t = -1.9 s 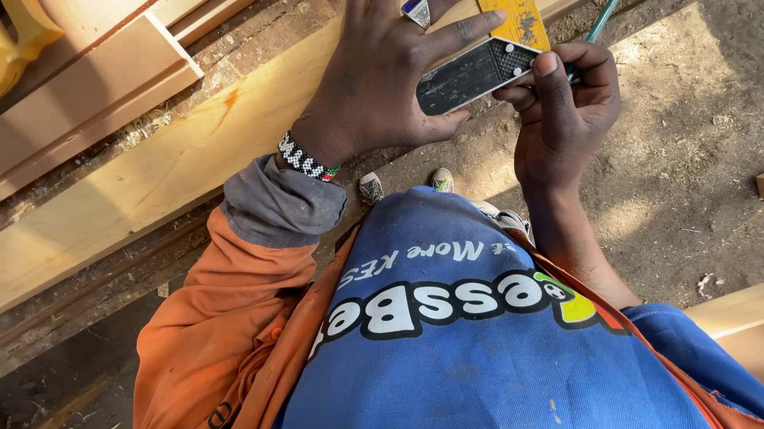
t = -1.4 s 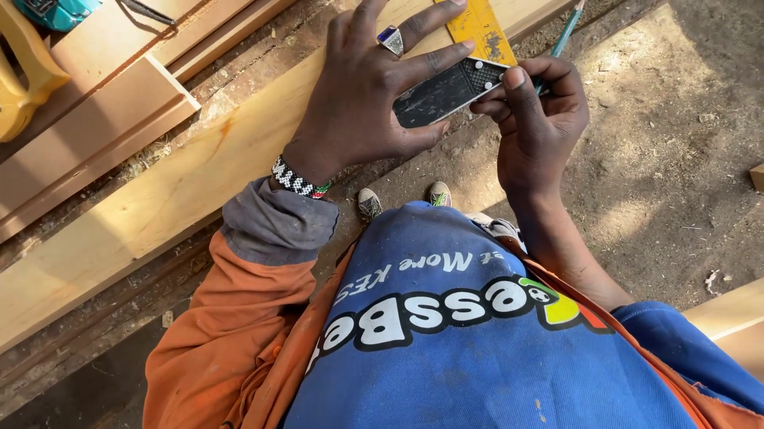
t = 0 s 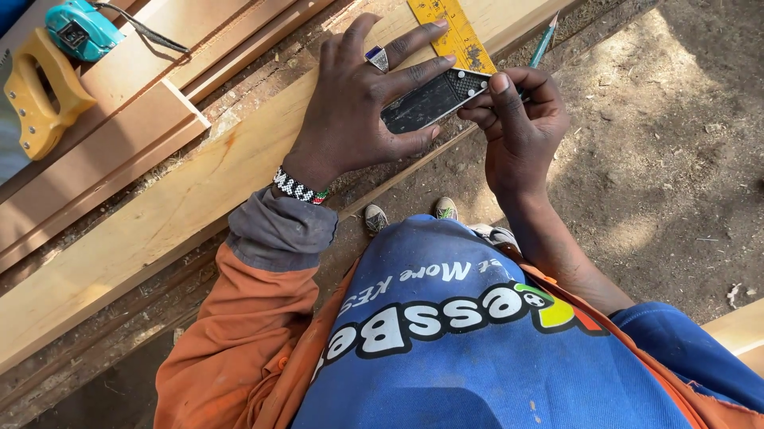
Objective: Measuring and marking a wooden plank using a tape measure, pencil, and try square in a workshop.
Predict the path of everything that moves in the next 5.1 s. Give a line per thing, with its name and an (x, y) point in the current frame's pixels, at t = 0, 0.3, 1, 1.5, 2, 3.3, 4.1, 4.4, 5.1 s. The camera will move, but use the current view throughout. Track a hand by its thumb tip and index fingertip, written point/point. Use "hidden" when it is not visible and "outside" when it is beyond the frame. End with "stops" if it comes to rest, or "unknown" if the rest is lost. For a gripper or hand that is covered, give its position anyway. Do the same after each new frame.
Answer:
try square with yellow blade and black stock: (458, 75) (460, 74) (458, 76) (458, 74) (454, 78) outside stops
teal pencil: (541, 50) (549, 54) (538, 21) (499, 0) outside outside outside outside outside
long pale wooden plank: (245, 161) (245, 161) (245, 161) (245, 161) (245, 161) (245, 161) (289, 72) (319, 97) (331, 84)
left hand: (436, 131)/(455, 60) (435, 131)/(455, 59) (428, 140)/(449, 63) (428, 142)/(448, 63) (425, 141)/(444, 65) (51, 30)/outside (250, 175)/(171, 126) (259, 208)/(200, 174) (244, 198)/(199, 162)
right hand: (498, 79)/(501, 78) (502, 80)/(518, 68) outside/(505, 1) outside/(472, 10) outside outside outside outside outside

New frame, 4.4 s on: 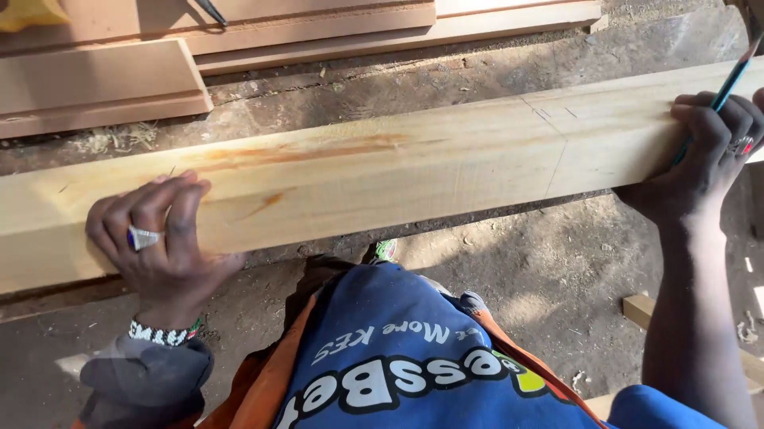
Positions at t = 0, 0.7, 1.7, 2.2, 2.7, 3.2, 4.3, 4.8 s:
teal pencil: (720, 98) (718, 82) outside (495, 106) (311, 194) (163, 264) (171, 255) (171, 255)
long pale wooden plank: (388, 170) (397, 165) (430, 121) (355, 145) (244, 151) stops
hand saw with yellow handle: (26, 12) (26, 12) (26, 12) (26, 12) (26, 12) (26, 12) outside (640, 39)
left hand: (249, 233)/(199, 179) (237, 218)/(205, 168) (335, 196)/(262, 120) (325, 193)/(264, 110) (85, 319)/(93, 309) outside outside (51, 309)/(74, 304)
right hand: (624, 144)/(681, 112) (634, 128)/(680, 92) (650, 132)/(708, 22) (517, 111)/(477, 79) (165, 307)/(155, 301) (198, 275)/(155, 261) outside (679, 191)/(676, 169)

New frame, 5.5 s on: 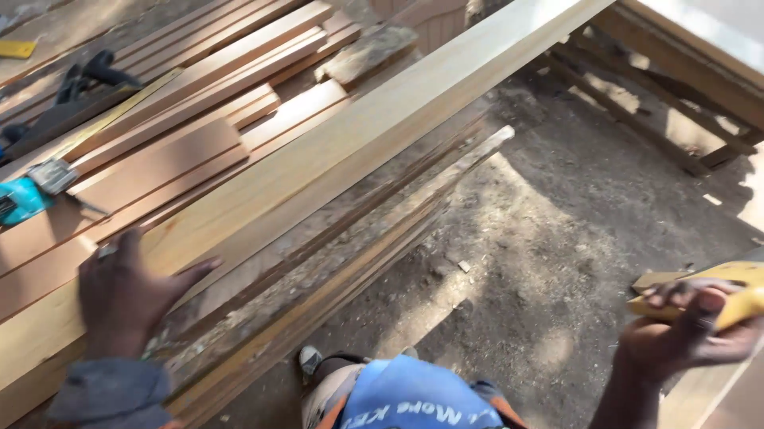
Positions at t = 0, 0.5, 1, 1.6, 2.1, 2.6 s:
long pale wooden plank: (263, 197) (278, 193) (305, 179) (326, 128) (319, 151) (309, 137)
hand saw with yellow handle: (704, 298) (584, 152) hidden hidden (521, 64) (574, 150)
left hand: (217, 266)/(143, 229) (212, 270)/(163, 236) (213, 289)/(160, 253) (263, 195)/(210, 159) (266, 187)/(203, 152) (262, 170)/(210, 140)
right hand: (715, 294)/(732, 299) (614, 132)/(587, 142) (558, 4)/(519, 6) outside (554, 27)/(534, 48) (613, 153)/(594, 175)

